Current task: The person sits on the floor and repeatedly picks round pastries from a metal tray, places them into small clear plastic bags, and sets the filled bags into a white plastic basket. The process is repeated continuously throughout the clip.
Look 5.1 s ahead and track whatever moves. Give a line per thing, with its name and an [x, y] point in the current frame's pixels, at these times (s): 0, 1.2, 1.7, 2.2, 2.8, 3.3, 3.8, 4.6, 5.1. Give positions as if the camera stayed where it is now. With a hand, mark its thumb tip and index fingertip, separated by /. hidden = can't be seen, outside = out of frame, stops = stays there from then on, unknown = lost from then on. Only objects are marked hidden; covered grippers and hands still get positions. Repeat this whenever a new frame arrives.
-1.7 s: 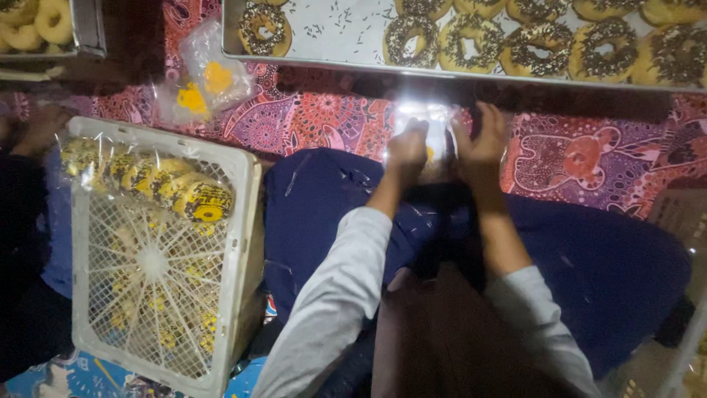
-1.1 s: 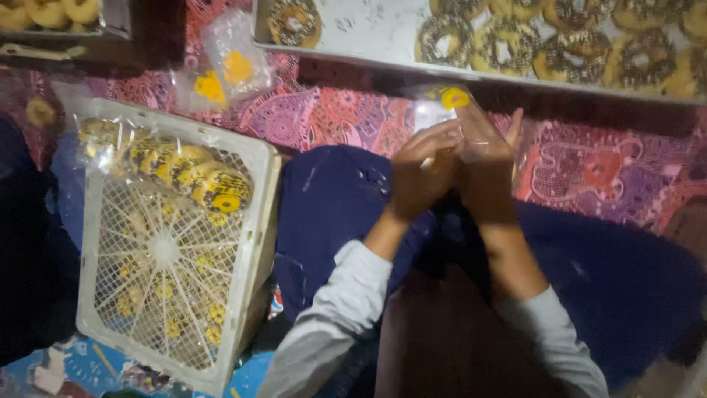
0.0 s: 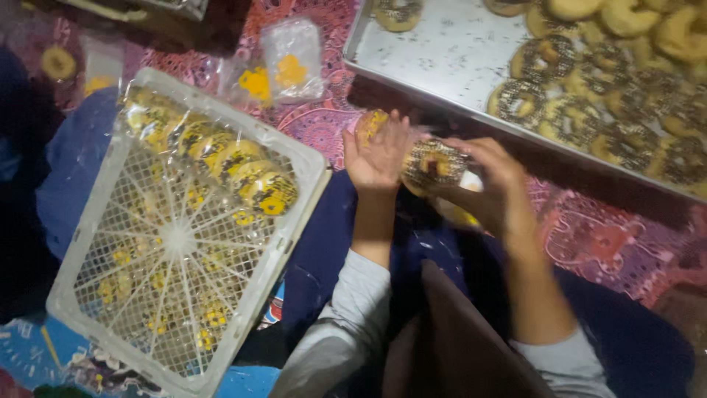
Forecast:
chocolate sprinkle donut: [433, 166] [376, 265] [380, 257] [381, 251] [374, 239] [466, 221] [515, 224] outside hidden
clear bag with yellow logo: [378, 133] [379, 254] [385, 250] [385, 243] [374, 240] [466, 221] [514, 224] outside hidden
donut in clear wrapper: hidden [519, 244] [519, 244] [519, 244] [519, 244] [519, 244] [524, 247] outside hidden
left hand: [344, 133]/[368, 117] [363, 229]/[369, 224] [362, 234]/[365, 220] [355, 231]/[357, 216] [347, 238]/[351, 240] [446, 231]/[446, 230] [510, 227]/[513, 224] [494, 172]/[494, 170] [540, 239]/[555, 229]
right hand: [434, 186]/[445, 139] [386, 253]/[395, 244] [445, 215]/[446, 198] [444, 203]/[436, 191] [406, 223]/[401, 225] [477, 230]/[472, 215] [554, 217]/[540, 227] outside [580, 238]/[595, 219]

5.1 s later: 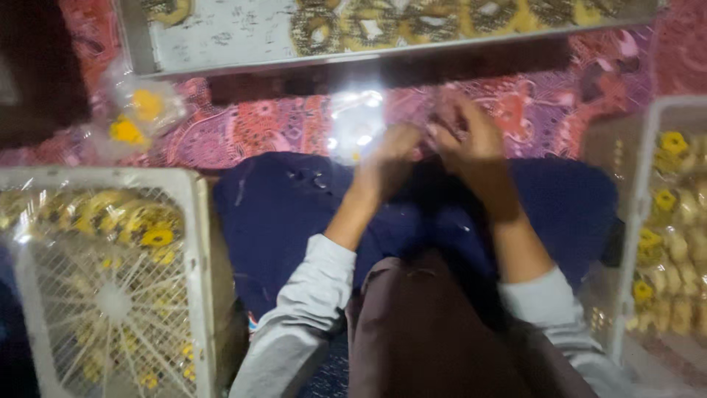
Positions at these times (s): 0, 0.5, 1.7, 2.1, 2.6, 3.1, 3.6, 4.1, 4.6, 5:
chocolate sprinkle donut: [168, 10] [168, 10] [239, 112] [258, 132] [290, 123] [272, 209] [277, 259] [285, 233] [270, 201] [393, 157]
clear bag with yellow logo: [425, 142] [353, 93] [217, 98] [218, 109] [268, 110] [270, 202] [279, 251] [287, 228] [273, 200] [393, 157]
left hand: [417, 150]/[420, 134] [367, 139]/[362, 125] [200, 103]/[220, 72] [215, 116]/[243, 89] [261, 121]/[279, 93] [297, 210]/[288, 202] [263, 225]/[267, 213] [261, 242]/[264, 229] [255, 232]/[263, 237] [370, 160]/[366, 159]
right hand: [444, 132]/[454, 108] [352, 124]/[356, 99] [265, 135]/[257, 98] [274, 164]/[265, 108] [306, 142]/[289, 103] [315, 198]/[298, 179] [267, 246]/[254, 232] [304, 231]/[292, 205] [311, 195]/[318, 200] [398, 150]/[400, 139]

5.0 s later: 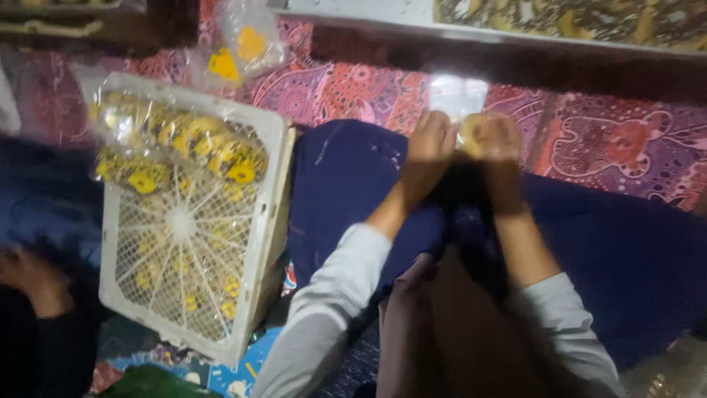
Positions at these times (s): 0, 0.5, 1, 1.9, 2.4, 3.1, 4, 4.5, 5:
chocolate sprinkle donut: [475, 135] hidden hidden [520, 144] stops
clear bag with yellow logo: [475, 135] hidden hidden [521, 140] stops
chocolate sprinkle donut: outside outside outside outside [382, 52] [357, 185] [339, 189] [342, 199] [352, 200]
clear bag with yellow logo: hidden [463, 104] [458, 61] [363, 62] [357, 36] [357, 177] [339, 177] [342, 192] [350, 190]
left hand: [450, 133]/[447, 131] [466, 108]/[468, 86] [466, 103]/[448, 84] [333, 61]/[356, 41] [374, 43]/[407, 17] [350, 186]/[349, 179] [308, 176]/[310, 166] [305, 177]/[330, 162] [330, 180]/[337, 178]
right hand: [482, 128]/[486, 117] [475, 87]/[474, 84] [449, 91]/[465, 48] [415, 6]/outside [375, 69]/[383, 14] [352, 178]/[349, 164] [390, 151]/[397, 137] [384, 171]/[364, 167] [381, 177]/[374, 172]

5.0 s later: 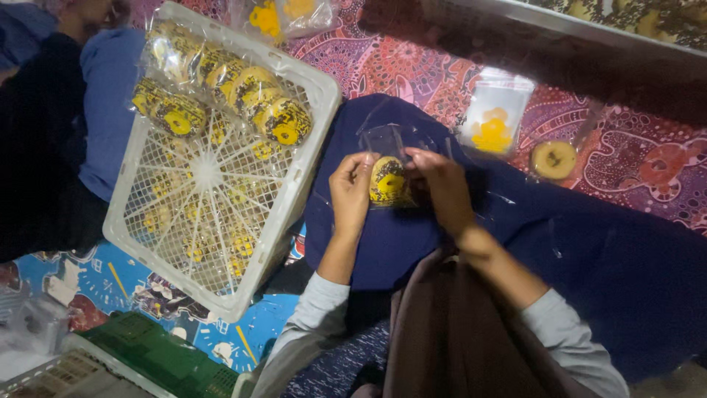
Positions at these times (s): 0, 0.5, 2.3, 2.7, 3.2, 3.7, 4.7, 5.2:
chocolate sprinkle donut: [553, 159] [553, 159] [606, 332] hidden hidden hidden hidden hidden
clear bag with yellow logo: [557, 155] [557, 155] [611, 332] hidden hidden hidden hidden hidden
chocolate sprinkle donut: [388, 181] [381, 150] [647, 363] hidden hidden hidden hidden hidden
clear bag with yellow logo: [386, 171] [381, 150] [656, 367] hidden hidden hidden hidden hidden
chocolate sprinkle donut: outside outside outside outside outside outside [539, 72] [488, 44]
clear bag with yellow logo: hidden hidden hidden hidden [530, 112] [553, 118] [431, 53] [479, 33]
left hand: [369, 158]/[376, 157] [354, 155]/[357, 172] [608, 274]/[652, 244] [482, 95]/[482, 97] [519, 120]/[524, 114] [537, 123]/[544, 112] [395, 51]/[426, 35] [503, 72]/[500, 45]
right hand: [421, 163]/[411, 158] [420, 162]/[420, 171] [690, 344]/[673, 310] outside [555, 108]/[570, 98] [558, 127]/[561, 106] [559, 89]/[559, 49] [492, 78]/[524, 26]

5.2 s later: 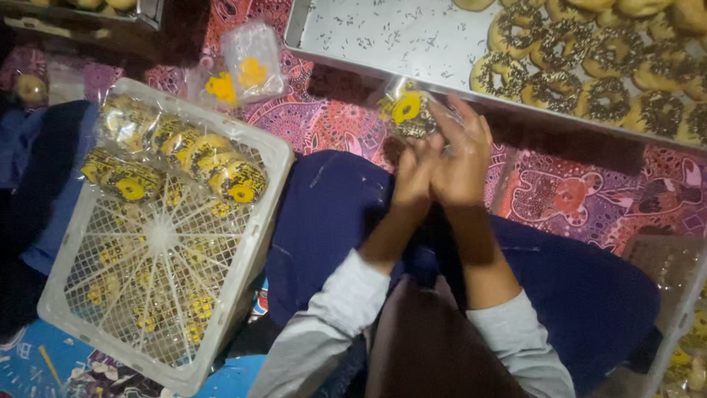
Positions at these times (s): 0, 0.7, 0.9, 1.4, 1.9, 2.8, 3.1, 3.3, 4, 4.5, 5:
chocolate sprinkle donut: [414, 116] [351, 247] [353, 245] [353, 229] [363, 209] [448, 200] [472, 197] [488, 195] stops
clear bag with yellow logo: [405, 107] [352, 236] [351, 243] [353, 222] [363, 210] [450, 197] [474, 193] [490, 191] stops
chocolate sprinkle donut: [498, 77] [498, 77] [498, 77] [498, 77] [498, 77] [498, 77] [498, 77] [498, 77] [443, 104] [414, 124] [373, 208]
clear bag with yellow logo: hidden hidden hidden hidden hidden [448, 156] [466, 138] [431, 127] [368, 126] [399, 115] [375, 204]
left hand: [429, 137]/[427, 113] [335, 209]/[341, 199] [347, 213]/[351, 204] [328, 224]/[319, 204] [338, 213]/[339, 224] [447, 158]/[440, 131] [463, 161]/[463, 143] [426, 147]/[405, 119] [339, 121]/[374, 110] [422, 145]/[421, 131] [358, 201]/[364, 196]
right hand: [421, 143]/[438, 104] [350, 236]/[352, 228] [347, 221]/[337, 201] [372, 229]/[363, 213] [388, 207]/[392, 214] [459, 156]/[457, 153] [466, 157]/[472, 139] [434, 166]/[430, 144] [437, 134]/[453, 83] [409, 140]/[424, 103] [380, 201]/[382, 186]

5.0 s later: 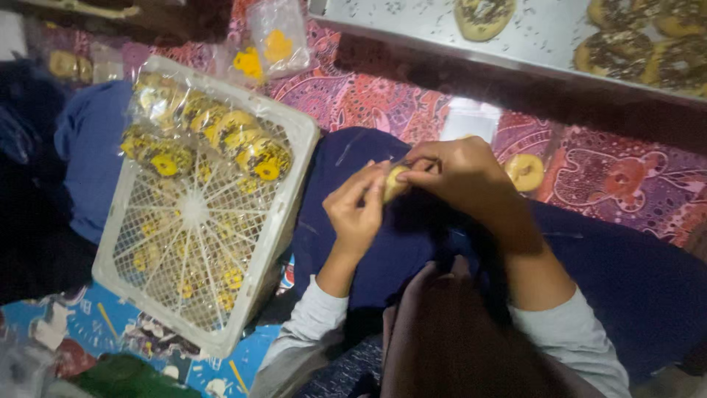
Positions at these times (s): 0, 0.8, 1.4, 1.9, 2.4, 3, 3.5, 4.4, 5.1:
chocolate sprinkle donut: [524, 171] [524, 171] [524, 171] [524, 171] [575, 232] [665, 336] outside hidden hidden
clear bag with yellow logo: [526, 167] [526, 167] [526, 167] [526, 167] [579, 229] [673, 339] outside hidden hidden
chocolate sprinkle donut: [395, 181] [369, 193] [363, 198] [386, 172] [493, 169] [637, 323] outside outside hidden
clear bag with yellow logo: [398, 177] [373, 186] [362, 188] [386, 171] [492, 169] [635, 322] outside outside hidden
clear bag with yellow logo: hidden hidden hidden hidden hidden hidden [488, 130] [481, 141] [485, 156]
left hand: [380, 174]/[387, 168] [346, 182]/[353, 173] [336, 178]/[343, 173] [377, 190]/[378, 193] [503, 176]/[502, 166] [599, 325]/[658, 335] [491, 156]/[489, 143] [470, 134]/[471, 129] [489, 145]/[473, 103]
right hand: [404, 173]/[406, 158] [393, 150]/[387, 127] [382, 175]/[371, 168] [420, 190]/[417, 177] [520, 153]/[517, 155] [699, 382]/[667, 322] outside outside [510, 143]/[506, 138]

